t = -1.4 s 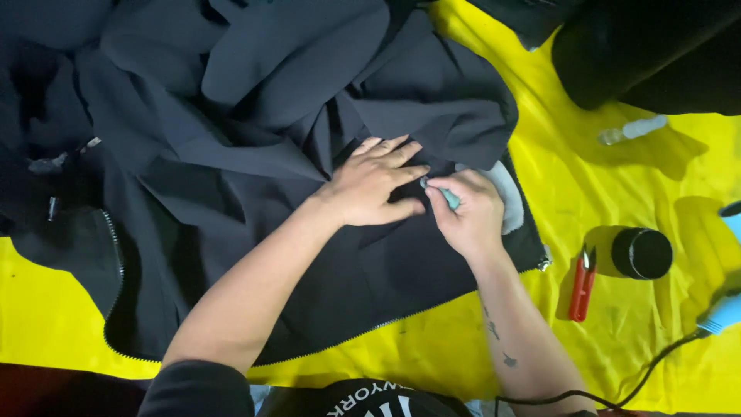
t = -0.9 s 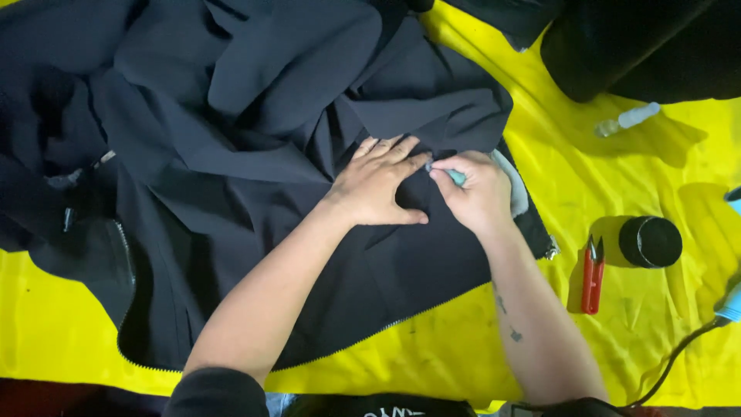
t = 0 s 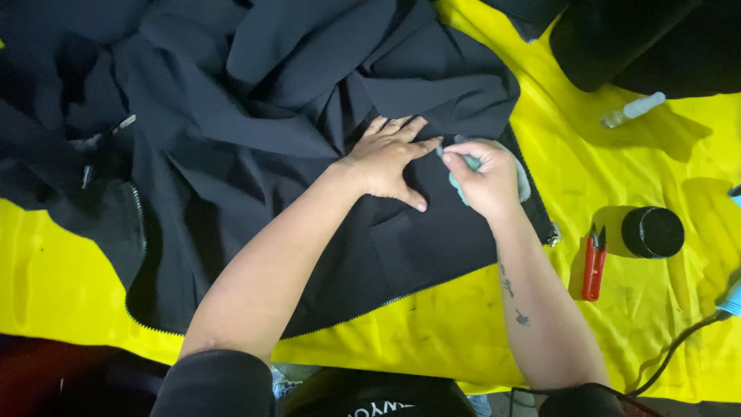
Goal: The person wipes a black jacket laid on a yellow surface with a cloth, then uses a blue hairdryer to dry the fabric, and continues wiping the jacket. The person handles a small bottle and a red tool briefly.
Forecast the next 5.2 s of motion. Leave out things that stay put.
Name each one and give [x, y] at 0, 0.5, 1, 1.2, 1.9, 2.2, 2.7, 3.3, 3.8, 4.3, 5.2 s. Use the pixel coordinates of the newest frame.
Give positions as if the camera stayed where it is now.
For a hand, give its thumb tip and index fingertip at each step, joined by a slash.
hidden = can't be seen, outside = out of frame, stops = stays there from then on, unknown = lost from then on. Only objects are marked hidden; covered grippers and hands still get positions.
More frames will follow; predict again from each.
light green cloth: [492, 176] [475, 187] [477, 193] [491, 185] [491, 187] [483, 198] [488, 193] [484, 208] [507, 212] [481, 221] [538, 215]
left hand: [429, 209]/[437, 142] [429, 209]/[437, 141] [429, 210]/[438, 142] [427, 213]/[440, 141] [430, 215]/[440, 139] [430, 213]/[439, 140] [410, 231]/[435, 159] [409, 237]/[438, 159] [413, 247]/[416, 205] [409, 293]/[408, 246] [388, 366]/[393, 306]
right hand: [441, 159]/[440, 152] [449, 155]/[448, 149] [442, 168]/[442, 163] [425, 193]/[422, 189] [441, 167]/[440, 161] [449, 178]/[441, 170] [431, 193]/[427, 186] [417, 207]/[415, 205] [458, 183]/[455, 179] [453, 190]/[454, 191] [630, 160]/[628, 157]

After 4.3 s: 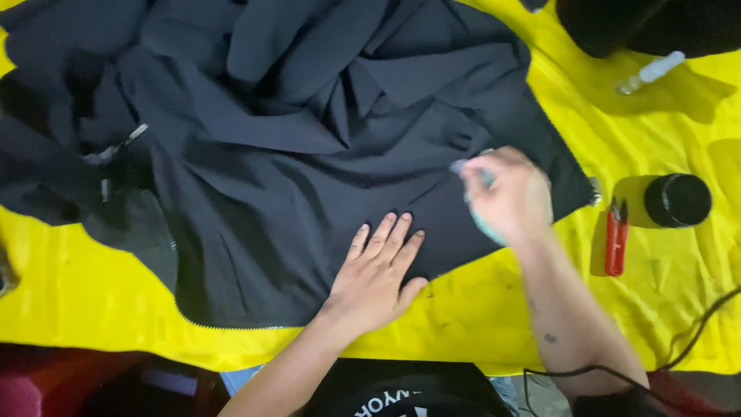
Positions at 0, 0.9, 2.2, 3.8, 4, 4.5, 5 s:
light green cloth: [492, 203] [550, 192] [550, 192] [550, 192] [550, 192] [570, 205] [650, 241]
red thread snips: [616, 239] hidden [620, 224] [667, 249] stops
left hand: [424, 282]/[420, 235] [408, 355]/[409, 295] [401, 275]/[399, 241] unknown
right hand: [462, 174]/[463, 175] [646, 129]/[644, 126] [631, 217]/[659, 211] [599, 133]/[692, 101] [532, 163]/[572, 136] [438, 199]/[461, 145] [613, 228]/[639, 208]

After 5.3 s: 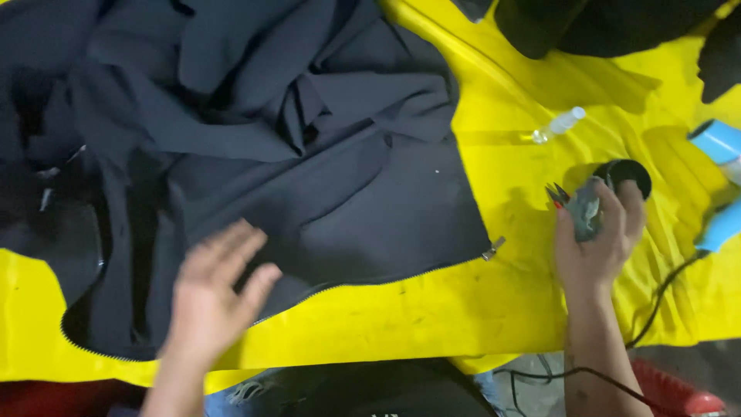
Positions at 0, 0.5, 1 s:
light green cloth: [587, 211] [590, 237] [590, 237]
left hand: [276, 270]/[264, 234] [297, 311]/[283, 263] [298, 311]/[282, 265]
right hand: [566, 208]/[588, 185] [410, 239]/[409, 185] [419, 232]/[427, 181]

